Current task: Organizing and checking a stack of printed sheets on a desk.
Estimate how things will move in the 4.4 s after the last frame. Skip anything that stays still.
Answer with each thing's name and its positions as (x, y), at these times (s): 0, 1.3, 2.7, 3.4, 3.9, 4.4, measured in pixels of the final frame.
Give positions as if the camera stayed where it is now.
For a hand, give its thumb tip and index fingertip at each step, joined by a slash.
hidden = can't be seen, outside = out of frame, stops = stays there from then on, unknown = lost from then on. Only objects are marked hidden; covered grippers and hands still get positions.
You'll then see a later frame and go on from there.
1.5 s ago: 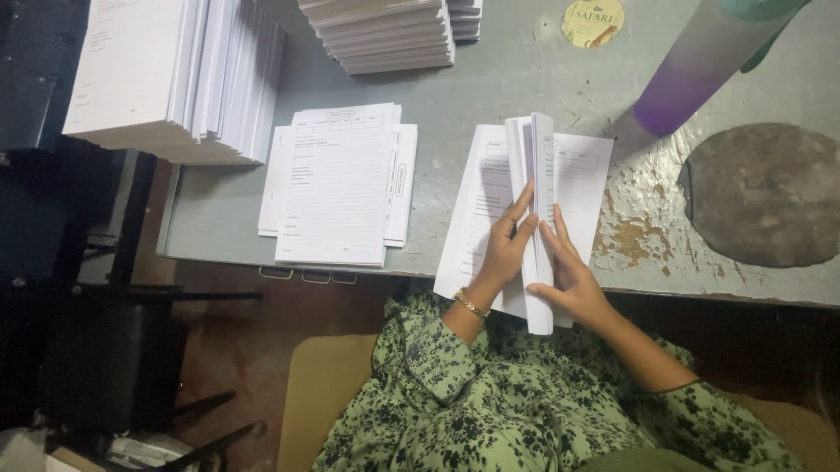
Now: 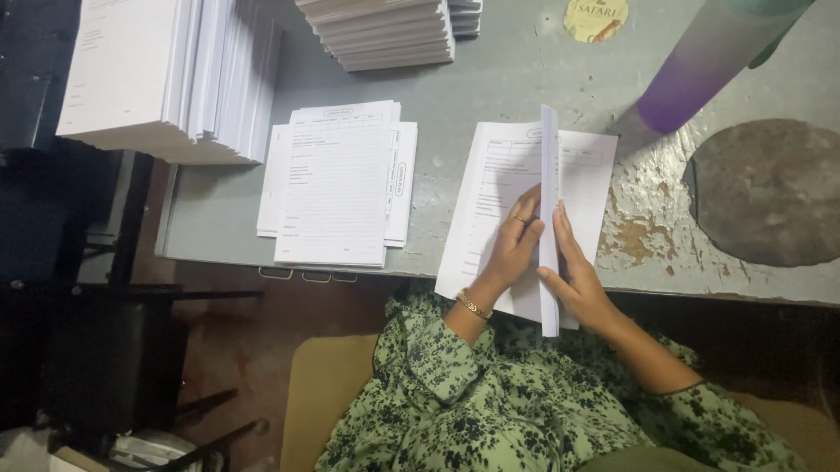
left hand: (542, 217)/(550, 185) (526, 212)/(520, 172) (533, 213)/(530, 179) (536, 214)/(534, 178) (539, 214)/(538, 180) (532, 210)/(521, 170)

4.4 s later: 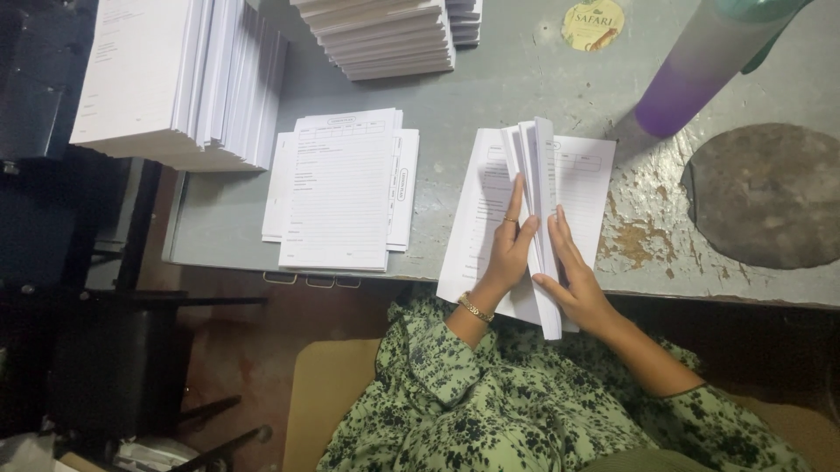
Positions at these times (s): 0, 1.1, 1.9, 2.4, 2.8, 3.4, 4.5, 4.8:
bundle of printed sheets: (539, 223) (540, 222) (539, 224) (539, 222) (539, 223) (537, 226) (525, 236) (525, 217)
left hand: (531, 214)/(520, 175) (539, 217)/(533, 182) (539, 216)/(530, 180) (534, 216)/(526, 180) (536, 215)/(532, 183) (530, 213)/(530, 182) (450, 273)/(446, 252) (448, 267)/(446, 262)
right hand: (532, 273)/(548, 215) (531, 274)/(545, 217) (531, 274)/(542, 218) (533, 273)/(544, 216) (534, 273)/(541, 219) (534, 273)/(542, 218) (548, 291)/(568, 249) (586, 257)/(599, 237)

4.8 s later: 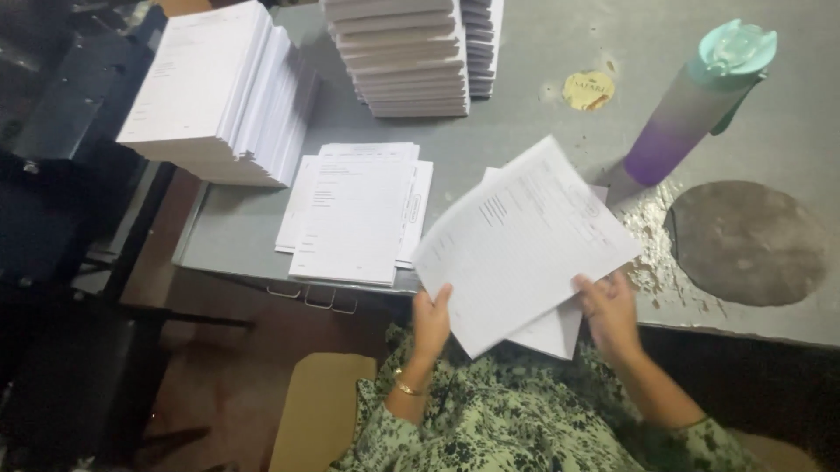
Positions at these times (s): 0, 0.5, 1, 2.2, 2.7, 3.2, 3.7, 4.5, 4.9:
bundle of printed sheets: (522, 245) (549, 278) (557, 251) (509, 235) (340, 203) (355, 214) stops
left hand: (449, 288)/(446, 284) (455, 280)/(454, 263) (453, 273)/(455, 266) (460, 285)/(452, 292) (327, 251)/(324, 248) (331, 250)/(327, 254) (336, 244)/(326, 249) (331, 245)/(340, 246) (224, 131)/(209, 128)
right hand: (577, 282)/(588, 267) (613, 283)/(612, 265) (606, 274)/(611, 265) (560, 307)/(566, 287) (567, 301)/(564, 266) (560, 306)/(556, 274) (564, 309)/(556, 277) (579, 314)/(584, 339) (576, 315)/(581, 334)

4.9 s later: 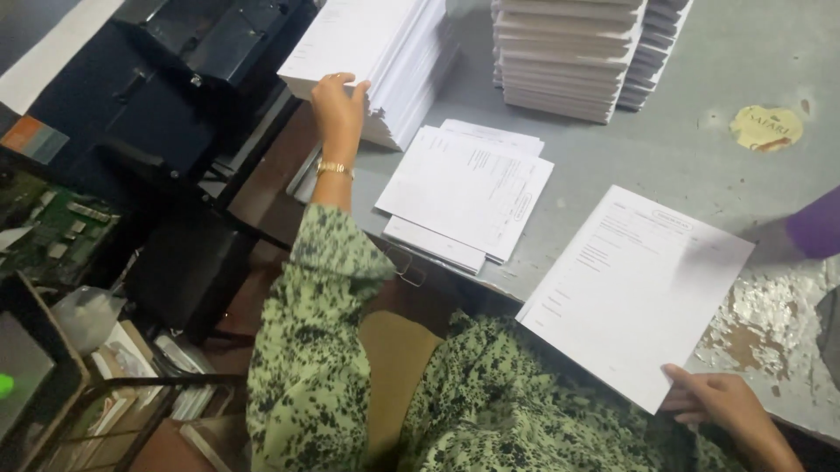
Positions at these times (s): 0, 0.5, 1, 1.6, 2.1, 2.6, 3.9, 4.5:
thin set of printed sheets: (352, 29) (352, 29) (359, 24) (364, 36) (460, 108) (718, 248) hidden hidden
left hand: (366, 85)/(354, 79) (367, 85)/(355, 85) (340, 78)/(339, 90) (357, 132)/(352, 74) (396, 91)/(419, 78) (568, 106)/(646, 76) (374, 85)/(355, 100) (375, 86)/(351, 91)

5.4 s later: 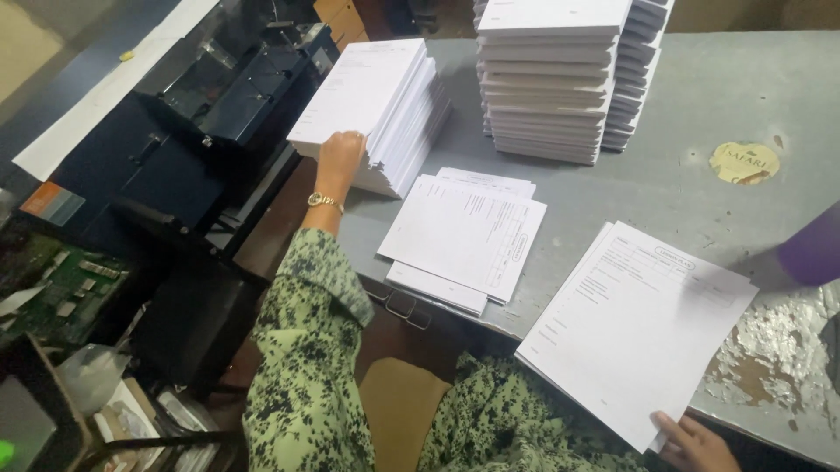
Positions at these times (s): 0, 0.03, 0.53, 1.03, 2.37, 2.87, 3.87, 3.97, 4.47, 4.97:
stack of printed sheets: (635, 333) (635, 333) (628, 328) (625, 323) outside (635, 343) (627, 366) (638, 338) (672, 324) (680, 321)
thin set of printed sheets: (360, 92) (360, 93) (359, 117) (362, 114) (626, 331) hidden hidden hidden hidden hidden
left hand: (363, 134)/(355, 152) (362, 137)/(354, 155) (345, 178)/(340, 139) (344, 159)/(340, 166) (561, 361)/(541, 329) (526, 358)/(551, 361) (536, 350)/(535, 331) (542, 336)/(532, 306) (567, 307)/(537, 270) (554, 282)/(558, 275)
right hand: (656, 412)/(648, 417) (652, 414)/(646, 417) (644, 403)/(638, 413) (647, 394)/(657, 372) outside (585, 419)/(605, 389) (714, 438)/(714, 410) (718, 420)/(719, 396) (745, 381)/(805, 347) (759, 368)/(778, 362)

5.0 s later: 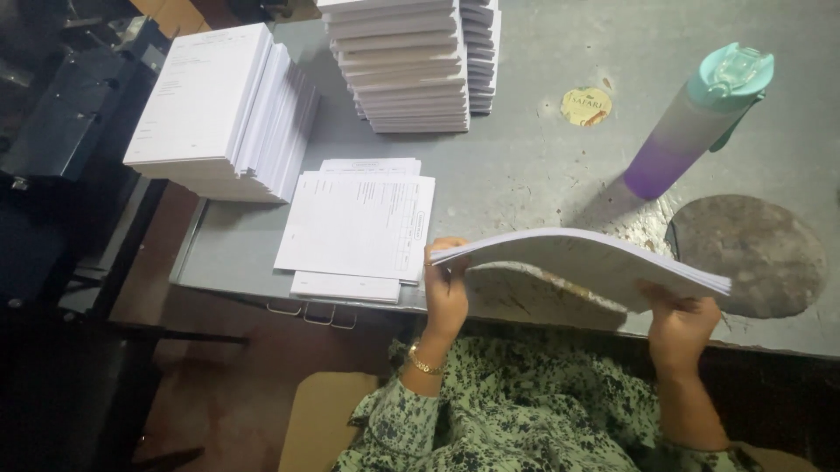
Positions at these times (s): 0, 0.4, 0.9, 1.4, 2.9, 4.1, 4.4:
stack of printed sheets: (575, 260) (580, 260) (577, 272) (573, 265) (564, 317) stops
left hand: (461, 254)/(463, 246) (463, 264)/(462, 248) (452, 283)/(453, 263) (453, 281)/(459, 268) (490, 350)/(494, 336) (501, 364)/(494, 340) (501, 362)/(499, 343)
right hand: (642, 280)/(654, 270) (632, 287)/(651, 267) (624, 297)/(638, 282) (622, 305)/(628, 294) (608, 350)/(624, 351) (617, 351)/(621, 338) (619, 355)/(625, 341)

